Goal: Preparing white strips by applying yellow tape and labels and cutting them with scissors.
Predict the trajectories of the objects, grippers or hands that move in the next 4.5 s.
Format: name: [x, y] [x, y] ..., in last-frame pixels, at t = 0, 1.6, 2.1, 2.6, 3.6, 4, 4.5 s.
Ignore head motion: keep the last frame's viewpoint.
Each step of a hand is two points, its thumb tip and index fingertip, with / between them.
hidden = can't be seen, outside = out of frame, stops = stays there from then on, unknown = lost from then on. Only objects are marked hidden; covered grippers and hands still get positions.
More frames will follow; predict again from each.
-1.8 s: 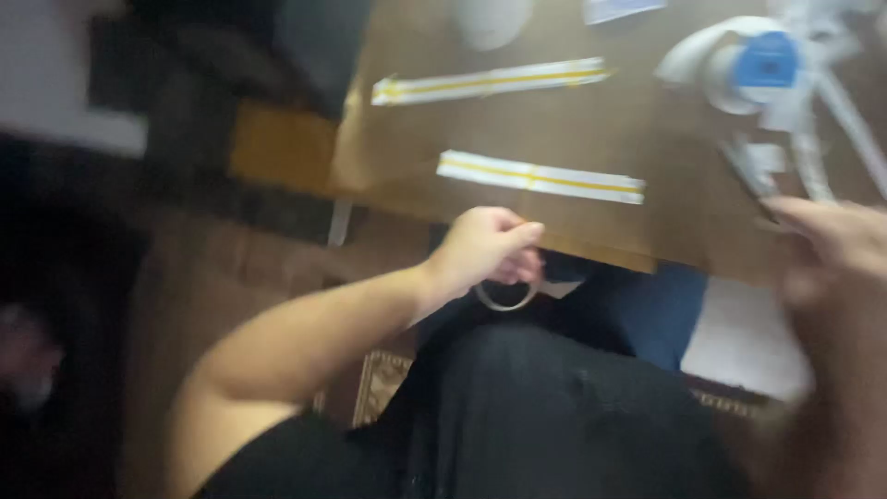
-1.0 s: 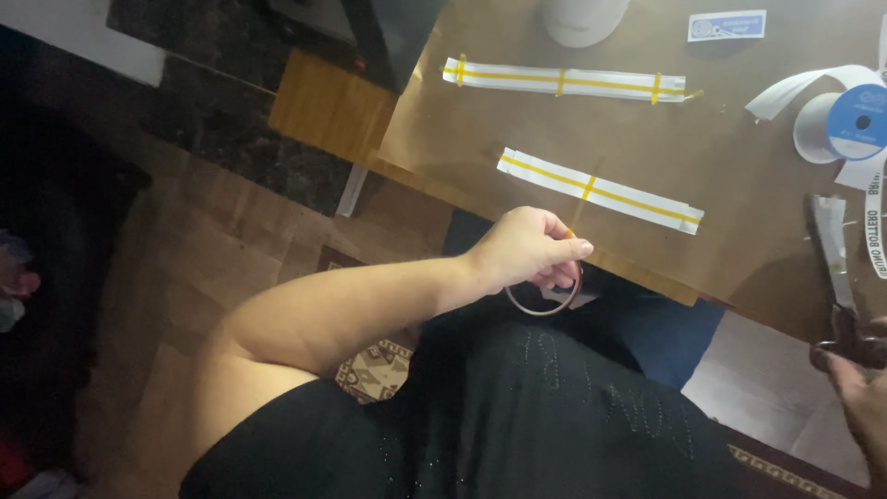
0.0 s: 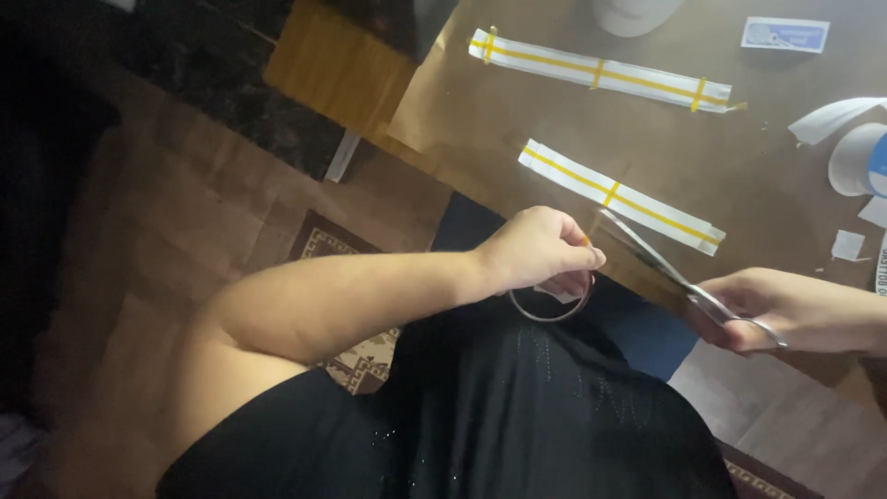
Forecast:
metal scissors: [679, 280] hidden [883, 275] stops
thin roll of yellow tape: [550, 284] [422, 109] [425, 104] [428, 115] stops
white strip with yellow tape and one crossband: [615, 195] [615, 195] [615, 195] [615, 195] [627, 200] [642, 203] [655, 213]
left hand: [606, 259]/[593, 267] [478, 156]/[474, 98] [467, 148]/[480, 82] [543, 132]/[530, 101] [579, 170]/[574, 130] [600, 174]/[600, 129] [613, 192]/[629, 139]

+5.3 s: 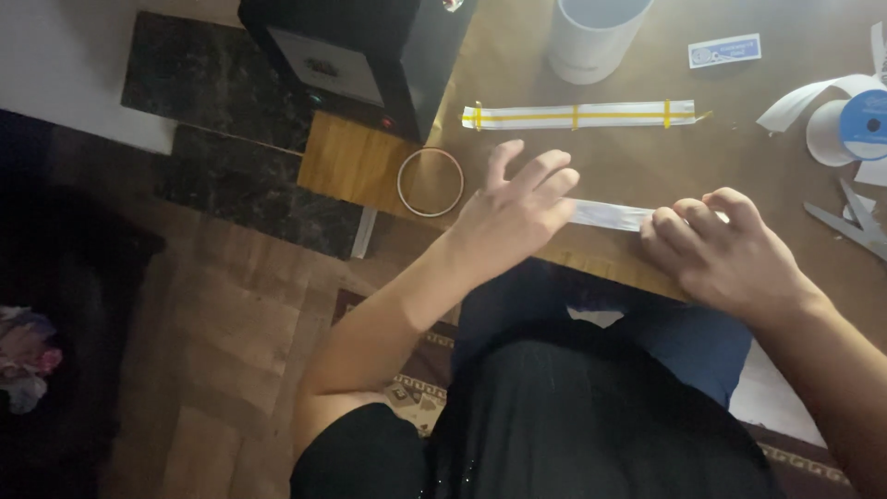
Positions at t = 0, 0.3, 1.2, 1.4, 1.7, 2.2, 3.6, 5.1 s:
left hand: [558, 200]/[561, 211] [607, 241]/[626, 215] [632, 277]/[635, 214] [630, 279]/[635, 213] [629, 279]/[636, 214] [633, 281]/[636, 214] [632, 284]/[636, 207] [624, 317]/[616, 227]
right hand: [668, 228]/[651, 222] [659, 227]/[649, 222] [681, 271]/[698, 199] [643, 285]/[658, 209] [691, 303]/[713, 230] [850, 240]/[874, 185] [646, 210]/[647, 192] [651, 249]/[625, 225]

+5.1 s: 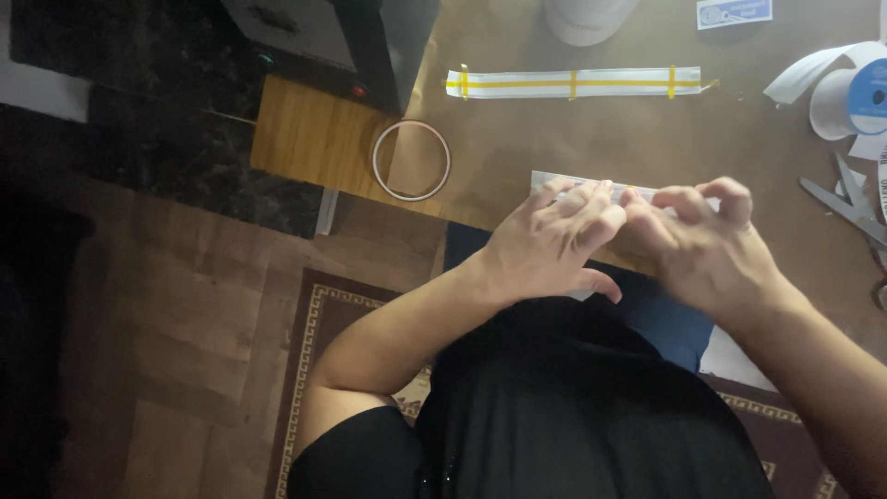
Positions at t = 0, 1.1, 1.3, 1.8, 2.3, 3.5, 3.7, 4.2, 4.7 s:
left hand: [620, 302]/[616, 211] [620, 280]/[629, 194] [618, 279]/[631, 195] [620, 276]/[632, 191] [614, 277]/[632, 193] [624, 277]/[632, 192] [625, 265]/[630, 193] [623, 257]/[626, 193] [615, 264]/[626, 195]
right hand: [651, 232]/[623, 207] [629, 225]/[630, 223] [630, 213]/[631, 221] [638, 229]/[643, 204] [624, 226]/[631, 220] [642, 203]/[648, 200] [643, 203]/[648, 199] [659, 205]/[655, 192] [649, 281]/[636, 241]

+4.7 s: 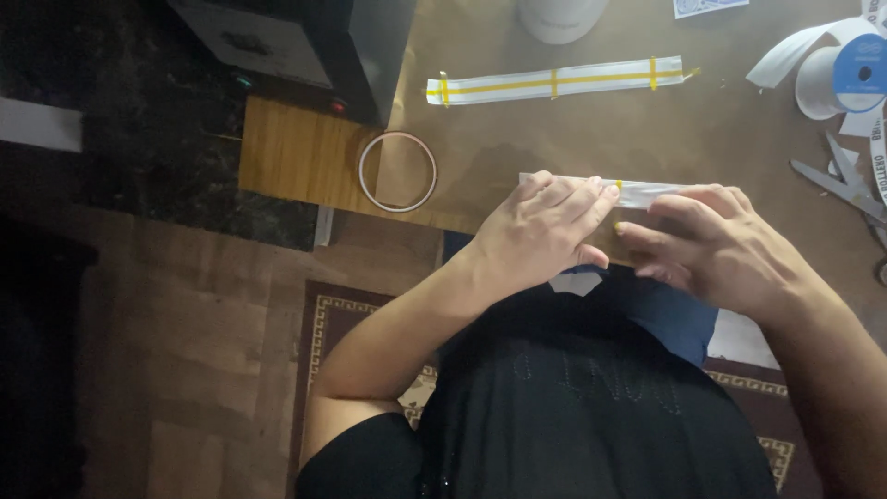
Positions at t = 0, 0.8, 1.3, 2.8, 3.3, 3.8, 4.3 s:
white strip with yellow tape and one crossband: [621, 193] [621, 193] [621, 193] [621, 193] [610, 218] [626, 198] [619, 221]
left hand: [607, 260]/[612, 190] [606, 259]/[613, 191] [607, 261]/[613, 190] [553, 253]/[576, 152] [546, 238]/[588, 155] [604, 334]/[624, 278] [595, 225]/[618, 210]
right hand: [643, 274]/[627, 234] [627, 273]/[622, 210] [611, 257]/[621, 190] [654, 255]/[663, 202] [647, 241]/[665, 219] [673, 226]/[682, 238] [691, 235]/[681, 245]

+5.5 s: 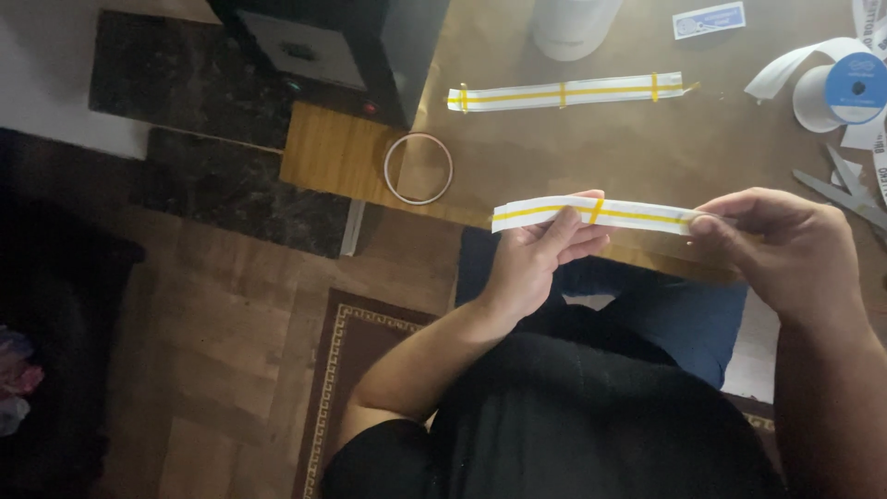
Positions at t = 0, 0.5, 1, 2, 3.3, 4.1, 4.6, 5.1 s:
white strip with yellow tape and one crossband: [597, 212] [594, 210] [595, 201] [603, 192] [606, 180] [614, 174] [612, 177] [612, 181]
left hand: [574, 213]/[595, 197] [564, 209]/[592, 196] [566, 198]/[594, 185] [569, 226]/[573, 213] [514, 196]/[516, 192] [503, 194]/[511, 185] stops
right hand: [692, 222]/[695, 220] [689, 218]/[698, 217] [679, 242]/[684, 212] [710, 134]/[720, 116] [720, 162]/[735, 132] [723, 152]/[734, 128] [722, 151]/[723, 133] [716, 173]/[728, 154]

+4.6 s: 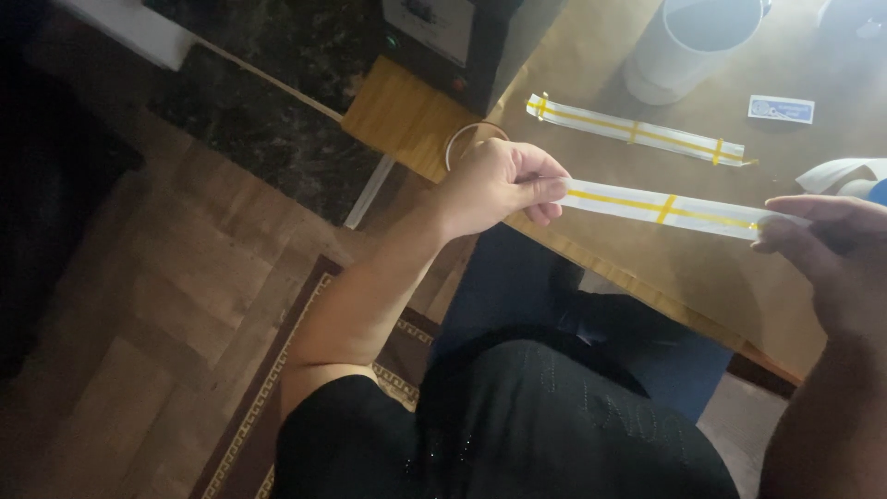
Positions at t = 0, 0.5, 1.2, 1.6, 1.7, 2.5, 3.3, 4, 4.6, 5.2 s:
white strip with yellow tape and one crossband: [665, 209] [667, 212] [673, 232] [668, 232] [668, 231] [665, 231] [655, 240] [665, 251] [662, 270] [656, 278]
left hand: [568, 188]/[571, 188] [572, 187]/[574, 186] [586, 196]/[580, 201] [581, 199]/[576, 198] [579, 198]/[577, 196] [581, 202]/[577, 199] [571, 201]/[570, 200] [569, 223]/[573, 223] [566, 234]/[563, 239] [551, 229]/[554, 248]
right hand: [765, 218]/[770, 203] [759, 234]/[774, 220] [769, 269]/[783, 248] [769, 280]/[778, 253] [770, 278]/[778, 255] [751, 263]/[767, 242] [741, 275]/[749, 257] [768, 287]/[753, 306] [760, 322]/[752, 329] [759, 333]/[756, 343]

